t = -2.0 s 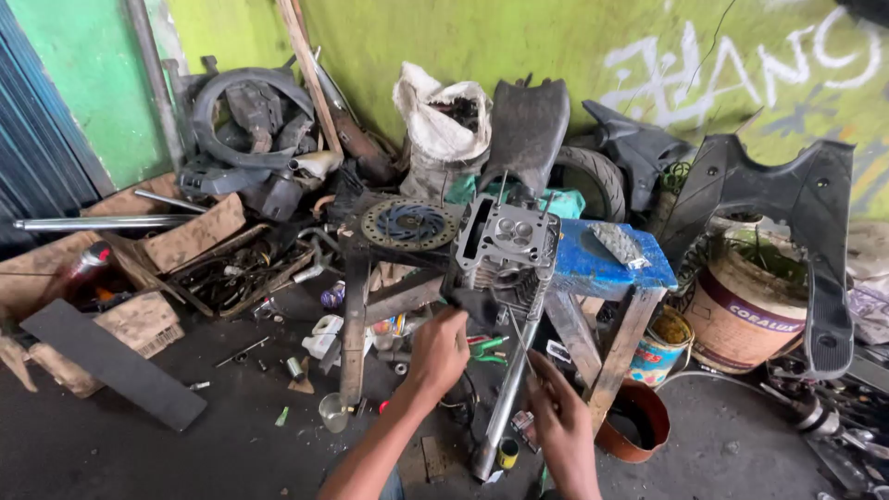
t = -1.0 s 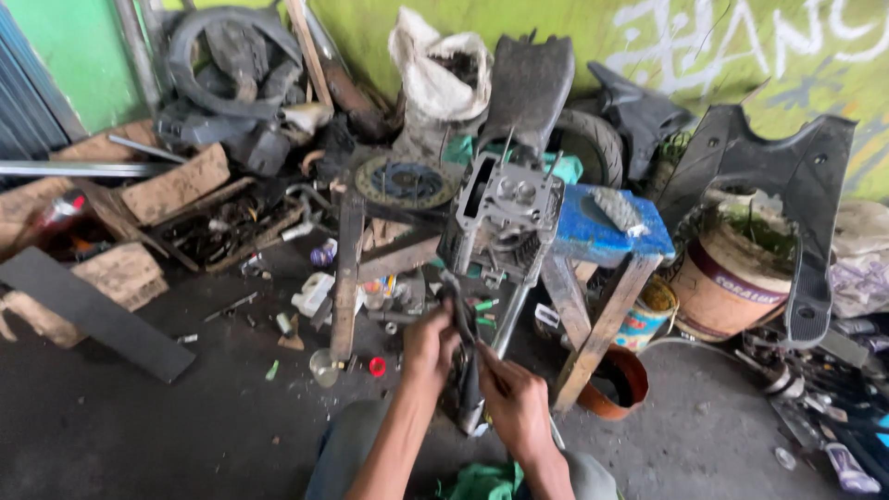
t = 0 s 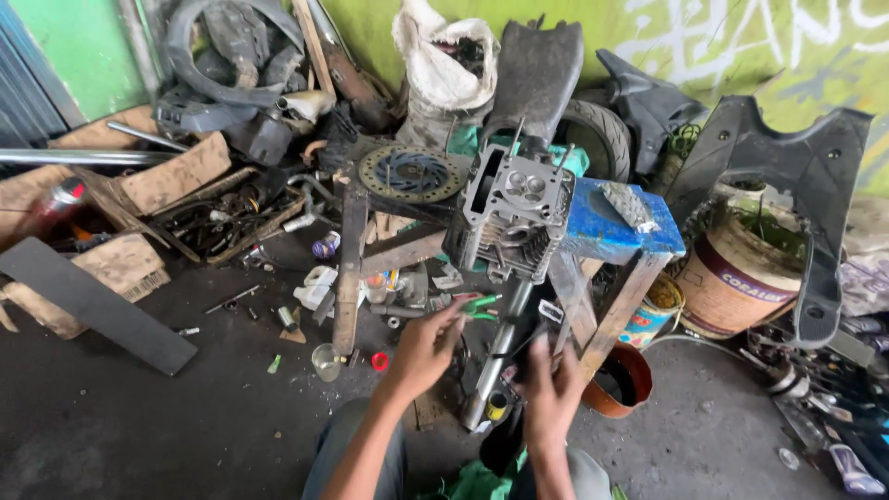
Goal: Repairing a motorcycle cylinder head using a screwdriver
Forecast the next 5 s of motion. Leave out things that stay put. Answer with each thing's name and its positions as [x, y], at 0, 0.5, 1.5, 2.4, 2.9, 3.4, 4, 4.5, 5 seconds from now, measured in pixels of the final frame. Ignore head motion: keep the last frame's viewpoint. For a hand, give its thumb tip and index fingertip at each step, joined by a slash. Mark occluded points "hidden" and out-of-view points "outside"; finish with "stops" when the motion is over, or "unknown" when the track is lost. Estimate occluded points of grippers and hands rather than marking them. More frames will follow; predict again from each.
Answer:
thin metal screwdriver: [511, 354] [508, 332] [502, 283] [497, 272] [503, 279] [500, 276] [494, 272] [498, 272] [504, 273]
small dark rag: [503, 439] [479, 367] [434, 443] stops
left hand: [462, 328]/[472, 292] [473, 334]/[431, 275] [440, 318]/[440, 335] [476, 210]/[486, 195] [477, 214]/[486, 195] [478, 214]/[488, 192] [470, 213]/[483, 193] [479, 217]/[486, 197] [481, 221]/[488, 197]
right hand: [541, 346]/[533, 340] [493, 358]/[493, 333] [502, 315]/[505, 283] [489, 296]/[490, 271] [503, 306]/[503, 282] [496, 301]/[494, 281] [490, 296]/[490, 285] [494, 294]/[493, 281] [510, 304]/[506, 283]

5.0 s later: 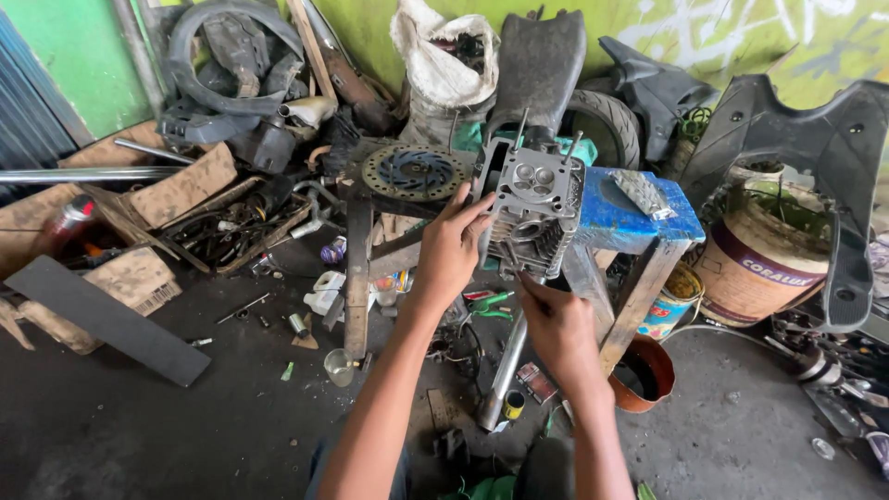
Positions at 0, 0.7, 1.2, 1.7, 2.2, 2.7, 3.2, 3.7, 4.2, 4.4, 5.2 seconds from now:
thin metal screwdriver: [518, 271] [516, 270] [511, 266] [515, 270] [517, 273] [517, 270] [516, 270] [572, 294] [528, 276] [528, 275] [532, 295]
right hand: [526, 303]/[521, 282] [520, 296]/[518, 277] [506, 297]/[503, 274] [517, 301]/[512, 278] [522, 297]/[520, 282] [525, 304]/[520, 280] [514, 302]/[512, 285] [567, 323]/[573, 292] [533, 308]/[529, 282] [536, 306]/[533, 289] [541, 314]/[539, 300]

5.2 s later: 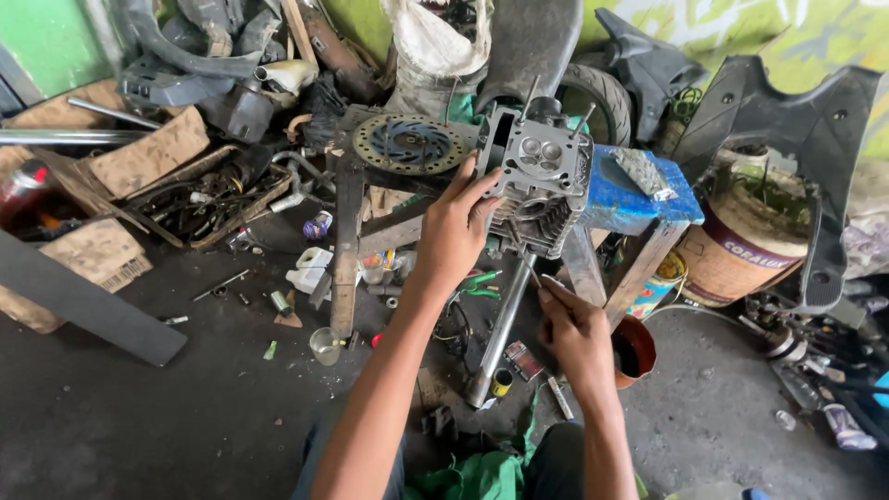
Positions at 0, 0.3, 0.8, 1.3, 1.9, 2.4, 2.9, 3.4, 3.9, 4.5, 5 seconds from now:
thin metal screwdriver: [536, 279] [539, 265] [545, 255] [540, 253] [556, 258] [546, 255] [544, 242] [554, 242] [549, 240] [550, 244] [546, 246]
right hand: [545, 298]/[542, 284] [549, 293]/[549, 277] [548, 287]/[545, 268] [560, 277]/[556, 265] [573, 286]/[568, 264] [558, 283]/[550, 272] [545, 269]/[540, 260] [569, 272]/[561, 260] [582, 262]/[566, 250] [577, 269]/[567, 257] [568, 272]/[565, 269]

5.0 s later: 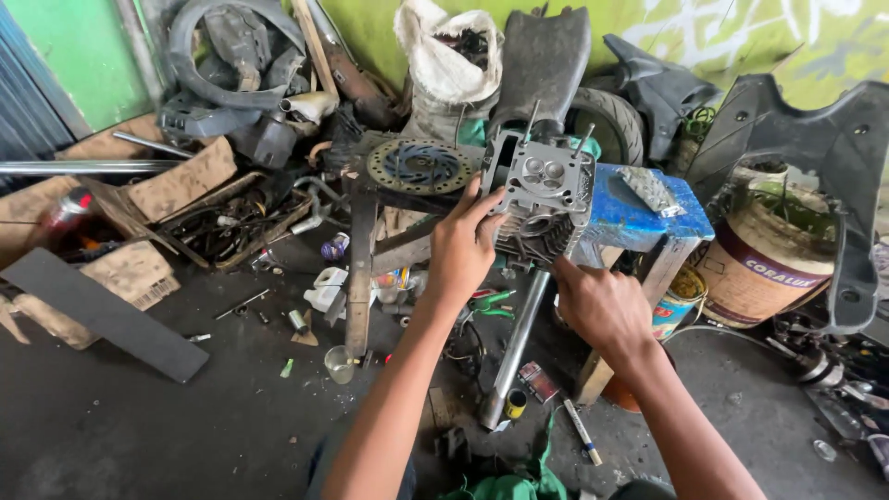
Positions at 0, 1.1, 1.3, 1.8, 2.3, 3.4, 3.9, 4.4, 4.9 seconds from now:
thin metal screwdriver: [547, 258] [535, 277] [532, 271] [538, 294] [532, 277] [538, 275] [548, 282] [534, 273] [531, 273]
right hand: [569, 282]/[567, 280] [542, 306]/[540, 284] [539, 287]/[535, 273] [538, 313]/[535, 298] [529, 294]/[531, 282] [543, 297]/[534, 284] [555, 305]/[554, 291] [540, 303]/[540, 290] [531, 294]/[531, 281]

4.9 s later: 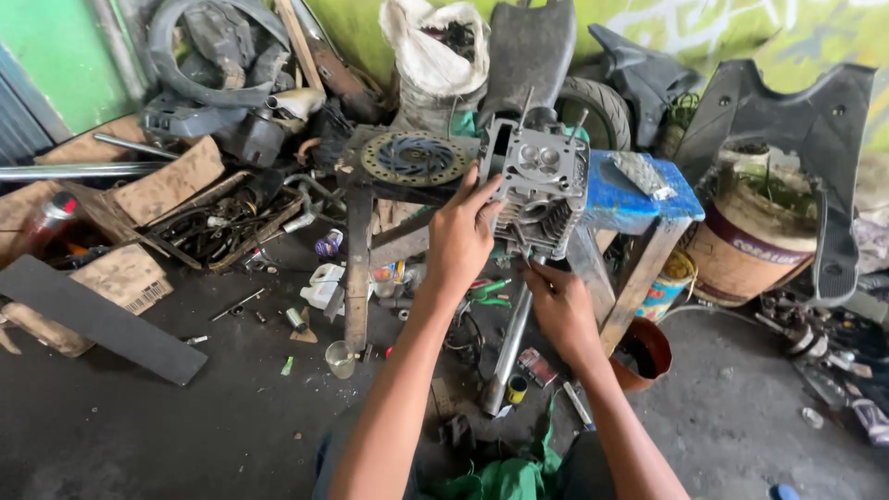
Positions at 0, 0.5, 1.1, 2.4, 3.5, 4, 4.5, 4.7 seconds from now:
thin metal screwdriver: [526, 257] [537, 253] [534, 257] [535, 258] [545, 245] [547, 236] [547, 236] [529, 241]
left hand: [502, 201]/[503, 175] [499, 197]/[499, 172] [499, 196]/[500, 173] [497, 197]/[500, 173] [498, 197]/[495, 191] stops
right hand: [527, 277]/[526, 265] [544, 279]/[540, 265] [543, 277]/[537, 265] [549, 276]/[543, 269] [570, 270]/[555, 249] [566, 251]/[566, 246] [566, 251]/[575, 254] [547, 257]/[554, 274]

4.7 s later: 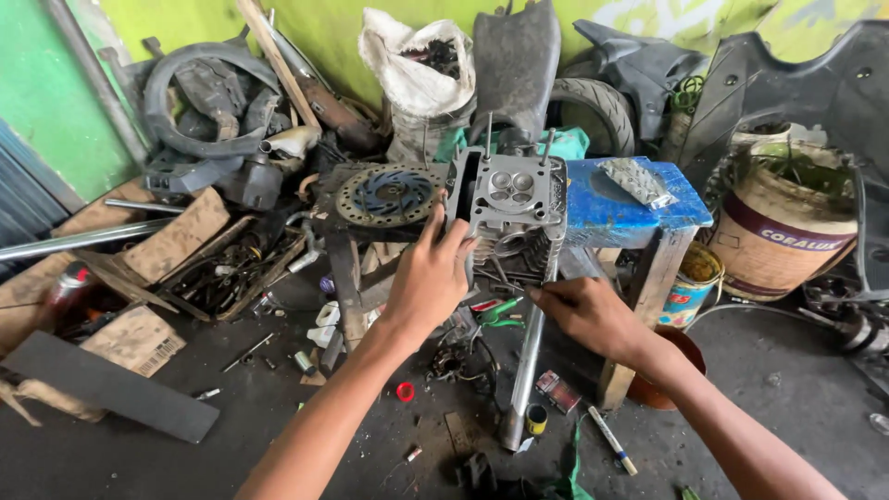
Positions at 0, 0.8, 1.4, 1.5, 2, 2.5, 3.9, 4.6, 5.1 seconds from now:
thin metal screwdriver: [517, 286] [530, 300] [536, 293] [533, 287] [506, 298] [541, 291] [532, 285] [533, 289] [525, 291]
left hand: [473, 239]/[467, 239] [474, 261]/[470, 255] [478, 246]/[472, 241] [469, 251]/[462, 244] [472, 252]/[459, 250] [467, 244]/[461, 247] [476, 247]/[468, 244] stops
right hand: [538, 303]/[549, 320] [547, 308]/[557, 309] [546, 313]/[546, 299] [554, 312]/[551, 288] [529, 311]/[523, 312] [567, 307]/[566, 311] [559, 301]/[557, 296] [560, 304]/[557, 299] [551, 308]/[551, 304]

